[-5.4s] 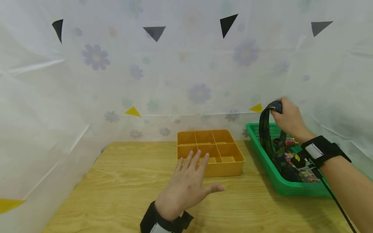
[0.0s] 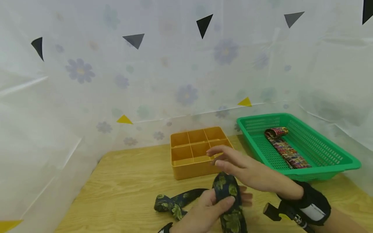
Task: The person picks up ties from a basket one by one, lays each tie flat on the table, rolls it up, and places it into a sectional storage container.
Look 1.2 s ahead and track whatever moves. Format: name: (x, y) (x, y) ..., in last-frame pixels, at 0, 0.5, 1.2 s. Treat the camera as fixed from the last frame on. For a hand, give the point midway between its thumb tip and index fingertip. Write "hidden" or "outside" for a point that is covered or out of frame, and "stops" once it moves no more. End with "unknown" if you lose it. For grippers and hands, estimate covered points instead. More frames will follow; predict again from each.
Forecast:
navy floral necktie: (224, 190) (211, 161) hidden
left hand: (239, 192) (216, 149) unknown

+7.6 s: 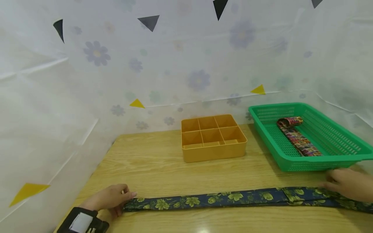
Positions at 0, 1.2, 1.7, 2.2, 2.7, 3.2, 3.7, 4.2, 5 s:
navy floral necktie: (239, 198) (231, 199) (232, 201) (224, 203) (258, 196) (253, 196) (240, 197) (240, 197) (243, 197)
left hand: (135, 198) (133, 206) (134, 207) (134, 206) (134, 206) (134, 206) (133, 205) (138, 199) (143, 204)
right hand: (322, 188) (232, 182) (209, 185) (183, 192) (164, 200) (141, 205) (131, 203) (131, 198) (141, 195)

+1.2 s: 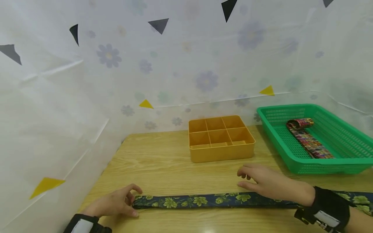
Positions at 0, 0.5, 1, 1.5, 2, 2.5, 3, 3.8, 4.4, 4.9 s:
navy floral necktie: (239, 200) (239, 202) (231, 203) (266, 198) (261, 198) (248, 198) (248, 198) (251, 198) (255, 198) (259, 198)
left hand: (142, 203) (142, 204) (143, 204) (143, 203) (143, 203) (142, 203) (147, 197) (152, 202) (154, 197) (160, 200)
right hand: (239, 182) (217, 185) (190, 192) (172, 198) (149, 203) (140, 200) (140, 195) (149, 193) (154, 201) (155, 200)

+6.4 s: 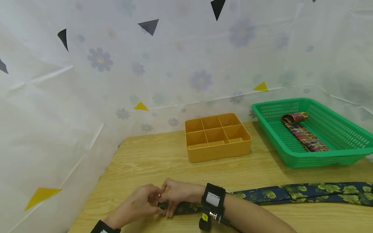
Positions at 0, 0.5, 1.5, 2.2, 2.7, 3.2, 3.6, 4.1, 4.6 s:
left hand: (167, 205) (166, 208) (170, 204) (172, 205) (171, 206) (171, 208) (174, 207) (174, 210) (175, 207)
right hand: (160, 203) (162, 199) (161, 199) (162, 197) (163, 200) (168, 203) (171, 204) (170, 204) (167, 205)

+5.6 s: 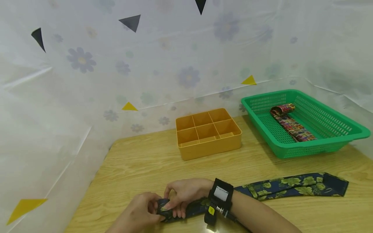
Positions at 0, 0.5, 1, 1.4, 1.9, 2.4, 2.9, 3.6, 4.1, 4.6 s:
navy floral necktie: (252, 191) (251, 192) (251, 191) (249, 191) (247, 192) stops
left hand: (167, 211) (169, 211) (171, 212) (169, 213) (169, 212) (174, 210) (171, 215) (168, 215) (170, 214) (174, 214)

